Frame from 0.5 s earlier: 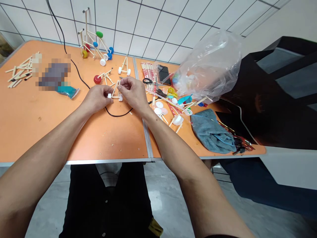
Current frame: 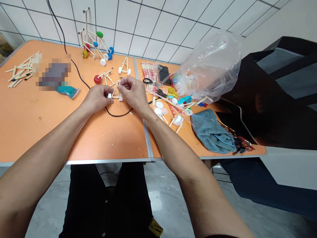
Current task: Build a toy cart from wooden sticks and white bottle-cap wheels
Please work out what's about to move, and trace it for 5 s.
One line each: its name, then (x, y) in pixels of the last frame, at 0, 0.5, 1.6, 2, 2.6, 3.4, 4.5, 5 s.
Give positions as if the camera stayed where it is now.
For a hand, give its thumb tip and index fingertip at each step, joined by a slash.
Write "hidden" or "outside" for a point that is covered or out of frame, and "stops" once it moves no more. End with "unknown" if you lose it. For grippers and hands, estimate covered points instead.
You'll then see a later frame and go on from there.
right hand: (114, 85)/(116, 86) (115, 86)/(115, 86) (115, 85)/(115, 86) (114, 85)/(116, 87) (115, 86)/(117, 85) (120, 89)/(117, 86) (116, 90)/(113, 87) (117, 90)/(116, 91)

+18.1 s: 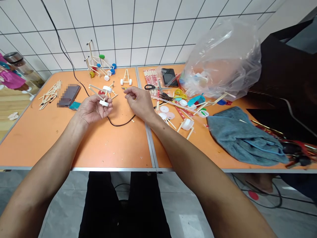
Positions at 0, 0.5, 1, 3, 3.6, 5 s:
yellow hot glue gun: (126, 90) (126, 90) (126, 90) hidden (132, 81) (126, 93)
right hand: (126, 96)/(120, 94) (124, 97)/(116, 95) (154, 81)/(147, 78) unknown

